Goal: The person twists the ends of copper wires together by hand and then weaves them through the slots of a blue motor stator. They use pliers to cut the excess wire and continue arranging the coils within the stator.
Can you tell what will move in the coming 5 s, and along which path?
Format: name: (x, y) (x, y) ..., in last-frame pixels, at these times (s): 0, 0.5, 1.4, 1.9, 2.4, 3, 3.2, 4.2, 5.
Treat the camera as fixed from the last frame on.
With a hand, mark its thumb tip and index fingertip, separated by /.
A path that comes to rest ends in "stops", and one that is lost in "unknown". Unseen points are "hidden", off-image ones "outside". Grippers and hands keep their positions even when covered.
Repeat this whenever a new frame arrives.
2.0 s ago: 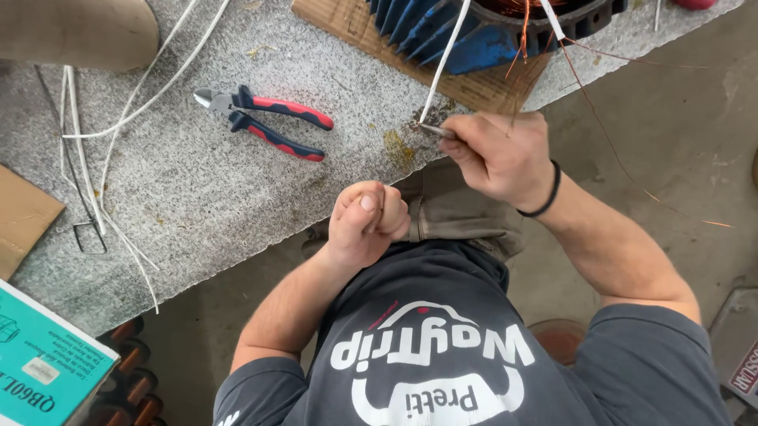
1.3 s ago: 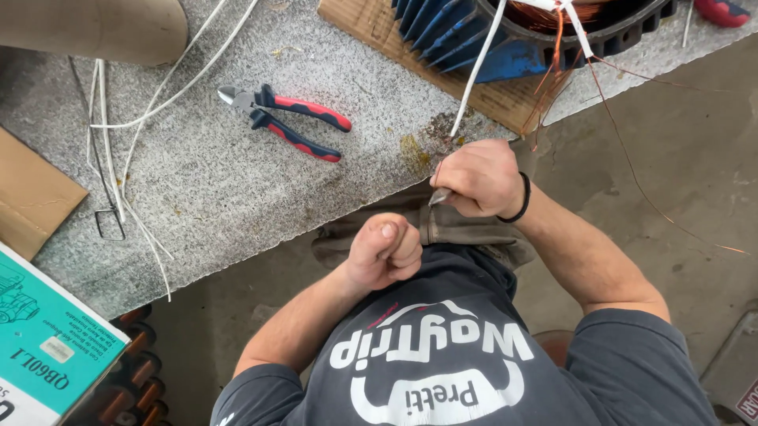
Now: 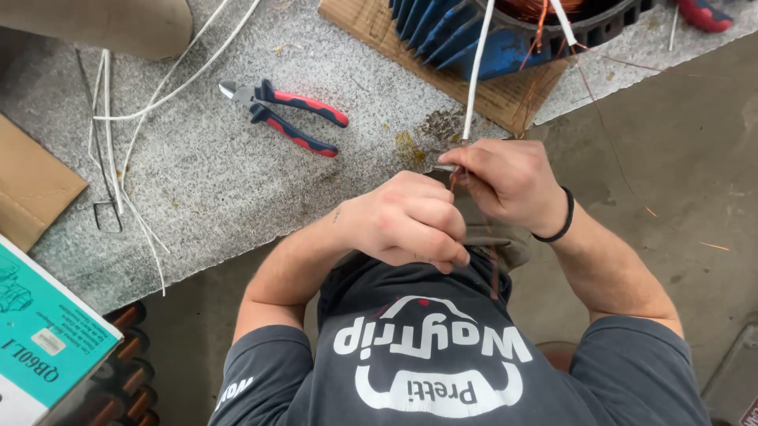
small metal wire-scraping tool: (448, 168) (441, 154) (417, 140) (429, 157) (420, 152) (441, 152) (428, 142) (464, 126) (420, 158)
copper lead with long white sleeve: (467, 134) (449, 120) (438, 105) (444, 112) (440, 105) (438, 109) (438, 107) (453, 125) (433, 114)
left hand: (449, 274)/(454, 257) (413, 217)/(422, 223) (392, 186)/(395, 204) (392, 195)/(390, 211) (384, 184)/(384, 202) (371, 187)/(369, 205) (375, 182)/(373, 199) (400, 199)/(386, 211) (408, 170)/(382, 190)
right hand: (457, 173)/(450, 159) (458, 163)/(458, 147) (436, 151)/(437, 139) (443, 165)/(445, 152) (444, 158)/(439, 143) (440, 156)/(443, 144) (437, 153)/(434, 135) (464, 126)/(464, 113) (430, 164)/(427, 146)

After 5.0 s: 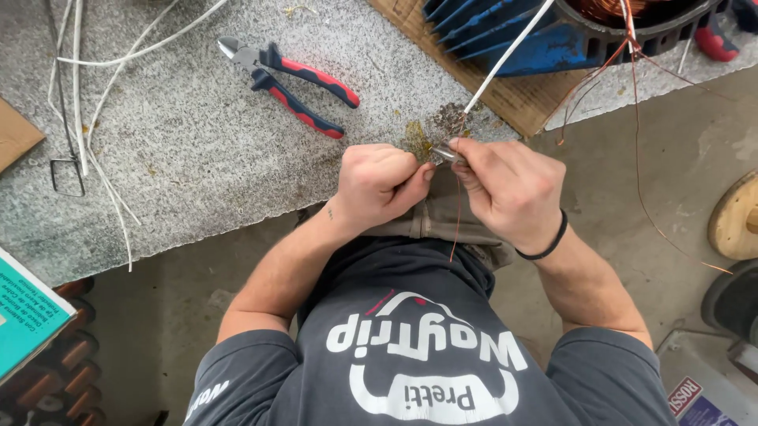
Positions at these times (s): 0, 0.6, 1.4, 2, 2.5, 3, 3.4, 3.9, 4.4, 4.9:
small metal wire-scraping tool: (448, 154) (408, 122) (404, 108) (422, 84) (410, 110) (404, 112) (453, 107) (392, 123) (401, 156) (416, 105)
copper lead with long white sleeve: (468, 108) (432, 79) (423, 66) (420, 57) (425, 69) (426, 66) (439, 64) (427, 72) (433, 84) (413, 78)
left hand: (430, 164)/(398, 181) (360, 136)/(342, 149) (350, 139)/(337, 151) (351, 141)/(337, 151) (354, 141)/(341, 151) (353, 143)/(340, 151) (355, 144)/(342, 154) (361, 149)/(346, 154) (372, 179)/(344, 170) (377, 178)/(342, 191)
right hand: (456, 161)/(458, 142) (424, 142)/(421, 111) (424, 132)/(423, 99) (432, 111)/(436, 74) (427, 132)/(434, 108) (422, 136)/(425, 107) (458, 133)/(473, 118) (419, 147)/(421, 121) (415, 174)/(414, 147) (413, 108)/(419, 92)

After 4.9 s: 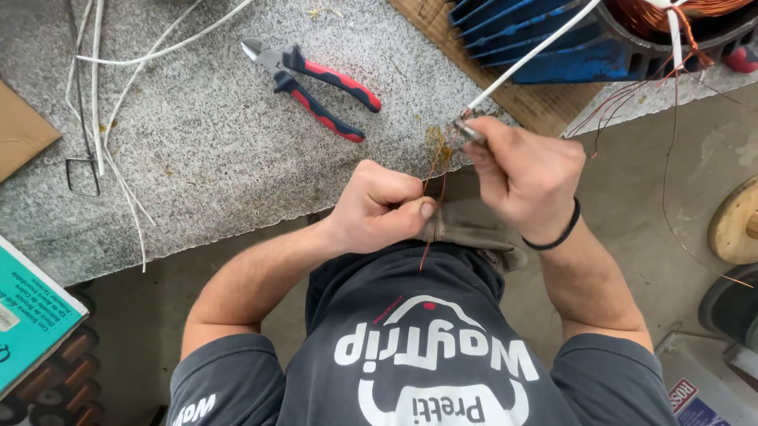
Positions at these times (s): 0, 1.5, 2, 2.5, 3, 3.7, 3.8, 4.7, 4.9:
small metal wire-scraping tool: (471, 133) (451, 162) (435, 190) (432, 114) (480, 94) stops
copper lead with long white sleeve: (470, 106) (474, 120) (478, 127) (457, 137) (497, 144) (488, 136) (484, 134) (510, 109) (503, 120)
left hand: (430, 204)/(392, 216) (424, 215)/(389, 219) (422, 217)/(391, 221) (409, 219)/(394, 235) (429, 222)/(427, 239) (485, 167)/(490, 176) (476, 190)/(480, 196) (434, 231)/(432, 242) (444, 240)/(447, 233)
right hand: (469, 136)/(478, 121) (463, 160)/(472, 142) (458, 180)/(464, 166) (437, 145)/(438, 118) (499, 167)/(471, 184) (445, 246)/(441, 250) (450, 241)/(449, 246) (542, 125)/(514, 177) (521, 162)/(504, 206)

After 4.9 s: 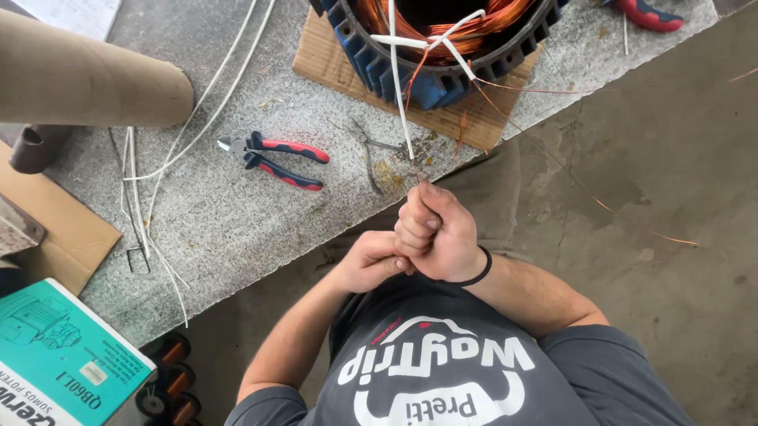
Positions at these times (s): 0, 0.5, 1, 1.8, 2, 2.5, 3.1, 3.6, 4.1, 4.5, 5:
copper lead with long white sleeve: (411, 154) (420, 155) (403, 159) (421, 157) (421, 149) (424, 126) (444, 120) (466, 106) outside outside outside
long copper lead with short white sleeve: (533, 140) (533, 140) (552, 148) (494, 174) (489, 183) (487, 159) (523, 129) (546, 75) (565, 2) outside outside
left hand: (404, 264)/(413, 258) (412, 210)/(441, 194) (417, 259)/(425, 247) (439, 289)/(449, 283) (443, 306)/(454, 299) (446, 319)/(452, 314) (391, 192)/(408, 181) (450, 95)/(477, 83) outside outside outside
right hand: (432, 183)/(436, 223) (444, 233)/(451, 266) (557, 278)/(566, 265) (502, 208)/(510, 205) (503, 247)/(506, 245) (513, 283)/(512, 279) (580, 214)/(573, 212) (544, 104)/(551, 90) (552, 13)/outside outside outside

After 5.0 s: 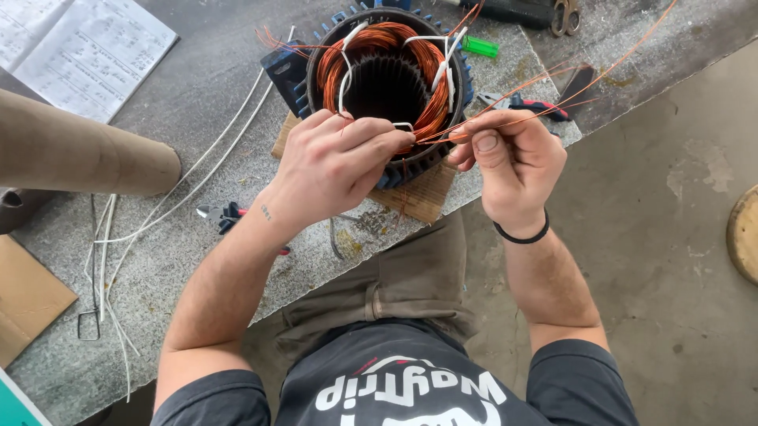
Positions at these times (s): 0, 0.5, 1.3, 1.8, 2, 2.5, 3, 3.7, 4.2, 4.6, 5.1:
copper lead with long white sleeve: (418, 140) (420, 142) (412, 140) (409, 149) (406, 150) (412, 157) (412, 150) (413, 143) (412, 138) stops
long copper lead with short white sleeve: (497, 125) (499, 114) (498, 170) (496, 174) (484, 186) (493, 225) (506, 173) (505, 153) (497, 144) (483, 122) (479, 112)
copper lead with white sleeve: (447, 59) (447, 59) (447, 59) (447, 59) (447, 59) (447, 59) (447, 59) (444, 64) (414, 128) (419, 109) (416, 111)
left hand: (382, 157)/(410, 138) (408, 152)/(407, 144) (399, 151)/(395, 148) (394, 156)/(391, 152) (393, 155)/(389, 155) (399, 164)/(393, 161) (400, 156)/(395, 155) (401, 152)/(396, 148) (401, 149)/(394, 144) (404, 142)/(397, 139) (401, 140)/(402, 124)
right hand: (485, 133)/(476, 126) (477, 123)/(469, 118) (534, 192)/(529, 169) (422, 163)/(429, 153) (525, 200)/(531, 187) (731, 364)/(703, 322) (624, 120)/(570, 113) (467, 56)/(466, 30) (411, 134)/(416, 120) (409, 141)/(409, 123) (412, 144)/(415, 132)

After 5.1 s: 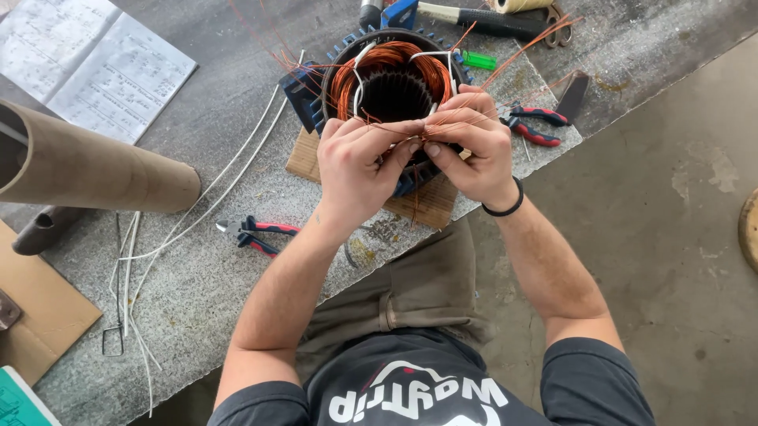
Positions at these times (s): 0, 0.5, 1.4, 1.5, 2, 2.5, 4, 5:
long copper lead with short white sleeve: (491, 111) (493, 114) (488, 98) (494, 100) (487, 110) (484, 104) (481, 94) (409, 214)
copper lead with white sleeve: (431, 112) (431, 119) (424, 119) (425, 122) (424, 118) (424, 122) hidden (433, 134)
left hand: (416, 142)/(418, 126) (417, 145)/(417, 134) (416, 137)/(415, 126) (419, 135)/(417, 126) (413, 133)/(411, 129) (411, 133)/(415, 125) (417, 146)/(415, 139) (415, 145)/(412, 144)
right hand: (426, 145)/(428, 134) (438, 155)/(436, 145) (426, 128)/(429, 117) (426, 134)/(427, 122) (426, 128)/(424, 119) (417, 136)/(427, 121) (416, 136)/(423, 127) (409, 286)/(390, 278)

